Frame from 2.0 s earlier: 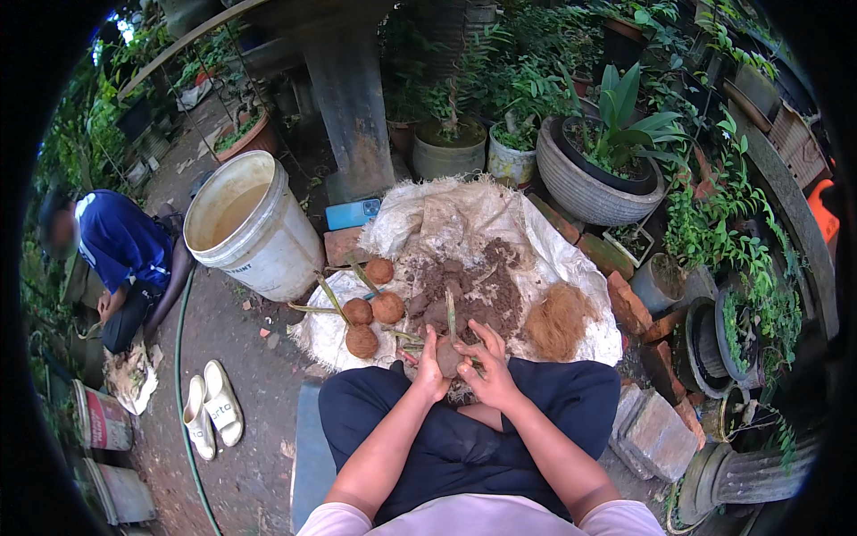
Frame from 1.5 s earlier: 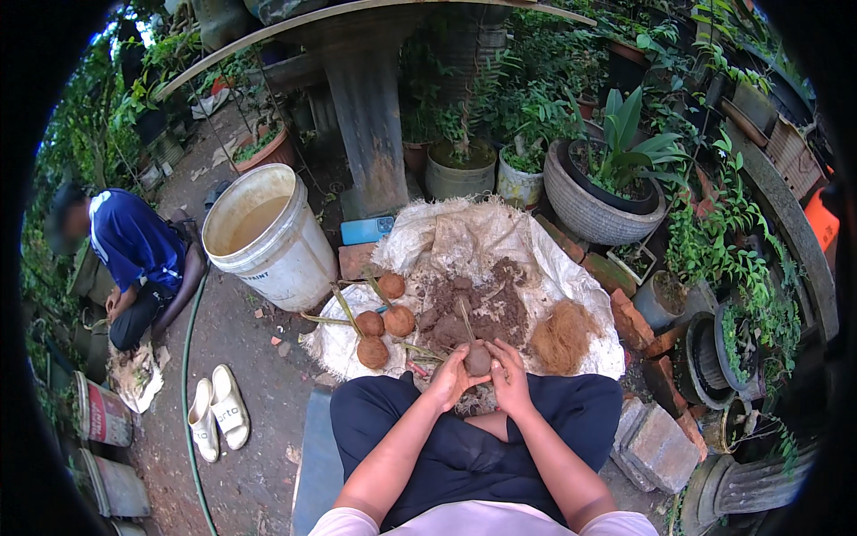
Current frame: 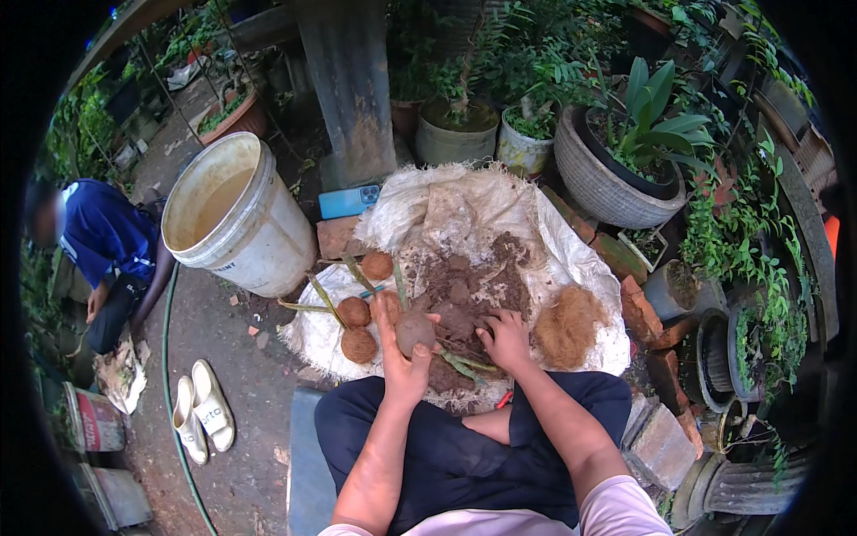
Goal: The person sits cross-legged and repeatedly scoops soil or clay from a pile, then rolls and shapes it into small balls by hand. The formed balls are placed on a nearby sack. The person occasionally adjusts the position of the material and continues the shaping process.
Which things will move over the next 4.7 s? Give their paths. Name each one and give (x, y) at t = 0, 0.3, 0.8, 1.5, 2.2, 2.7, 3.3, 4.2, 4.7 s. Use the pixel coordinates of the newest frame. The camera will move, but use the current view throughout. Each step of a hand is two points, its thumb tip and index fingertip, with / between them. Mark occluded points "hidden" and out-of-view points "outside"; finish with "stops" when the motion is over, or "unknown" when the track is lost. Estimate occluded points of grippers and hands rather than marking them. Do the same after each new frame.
clay ball with green stem cutting: (415, 332) (426, 323) (477, 353) (467, 356) (463, 360) (453, 356) (426, 346) (445, 338) (460, 333)
left hand: (424, 343)/(386, 297) (431, 324)/(410, 301) (486, 346)/(485, 348) (475, 344)/(475, 360) (470, 347)/(466, 364) (459, 335)/(449, 347) (443, 324)/(445, 333) (420, 319)/(443, 314) (444, 324)/(455, 309)
right hand: (482, 332)/(489, 316) (516, 327)/(508, 319) (493, 353)/(497, 324) (482, 358)/(484, 355) (482, 369)/(487, 367) (474, 373)/(484, 370) (511, 345)/(514, 341) (505, 346)/(499, 334) (497, 351)/(493, 336)

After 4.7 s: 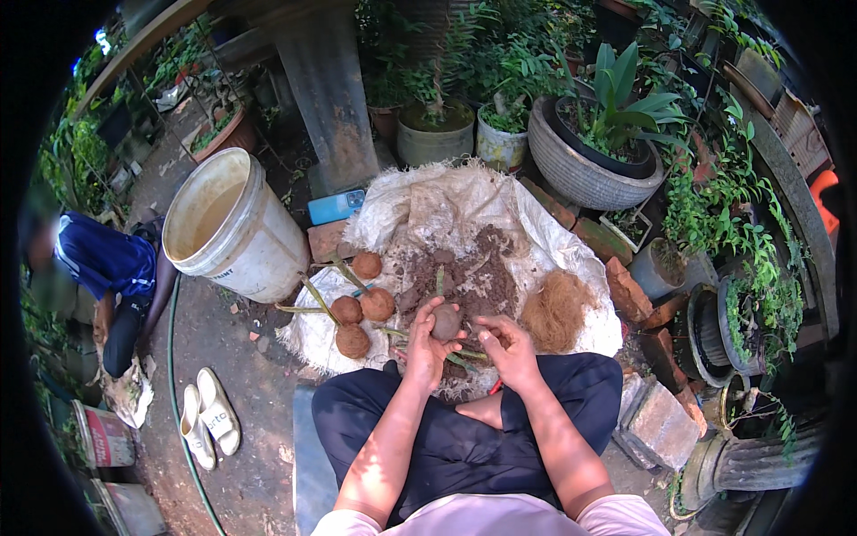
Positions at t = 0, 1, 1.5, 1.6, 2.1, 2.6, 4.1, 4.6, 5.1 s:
clay ball with green stem cutting: (445, 320) (464, 337) (470, 347) (476, 350) (466, 350) (411, 349) (447, 351) (450, 352) (442, 354)
left hand: (428, 312)/(439, 298) (463, 346)/(445, 310) (463, 340)/(458, 324) (469, 344)/(461, 326) (470, 350)/(464, 330) (427, 351)/(411, 331) (453, 349)/(449, 341) stops
right hand: (481, 334)/(476, 321) (469, 345)/(465, 320) (478, 353)/(474, 327) (483, 352)/(480, 328) (481, 351)/(474, 336) (496, 328)/(496, 315) (459, 356)/(464, 337) (457, 361)/(465, 357) (455, 358)/(464, 357)

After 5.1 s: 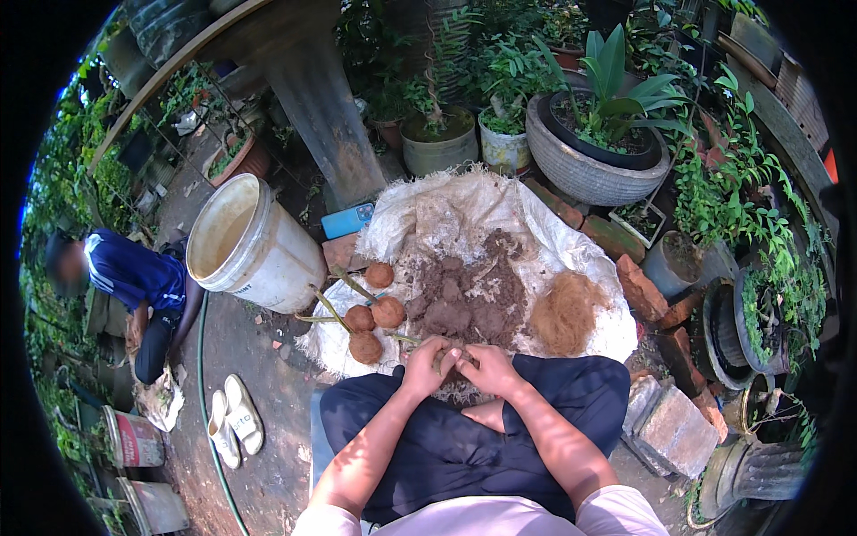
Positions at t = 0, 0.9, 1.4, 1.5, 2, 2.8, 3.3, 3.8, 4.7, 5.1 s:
clay ball with green stem cutting: (446, 359) (421, 345) (431, 349) (433, 347) (453, 354) (455, 356) (459, 363) (446, 356) (451, 360) (454, 361)
left hand: (458, 352)/(452, 350) (431, 329)/(434, 340) (447, 338)/(444, 346) (448, 338)/(446, 347) (459, 343)/(455, 346) (463, 345)/(460, 346) (466, 351)/(462, 350) (460, 345)/(456, 346) (462, 351)/(460, 353) (466, 356)/(461, 354)
right hand: (458, 363)/(469, 361) (498, 352)/(506, 339) (476, 339)/(485, 313) (471, 332)/(476, 309) (464, 343)/(460, 340) (477, 334)/(466, 334) (488, 348)/(483, 348) (490, 349)/(488, 337) (476, 348)/(480, 344) (471, 349)/(474, 348)

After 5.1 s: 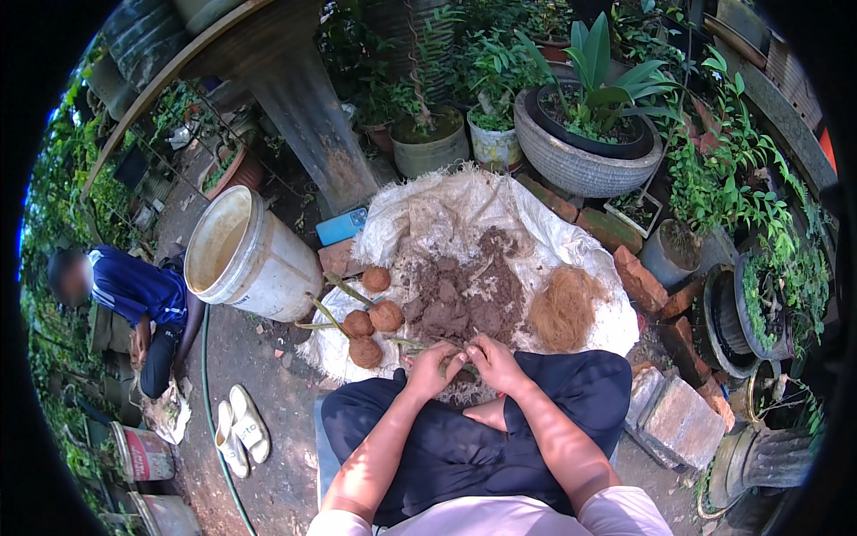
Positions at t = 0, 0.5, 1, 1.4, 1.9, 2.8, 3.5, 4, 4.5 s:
clay ball with green stem cutting: (453, 362) (433, 357) (436, 357) (453, 363) stops
left hand: (464, 356)/(460, 355) (448, 345)/(447, 346) (452, 345)/(451, 345) (463, 356)/(462, 360) stops
right hand: (470, 349)/(473, 348) (512, 320)/(512, 315) (497, 328)/(490, 320) (470, 348)/(465, 338) (471, 346)/(463, 342) (469, 349)/(464, 330) (469, 351)/(462, 340) (465, 354)/(454, 337) (469, 348)/(456, 334)

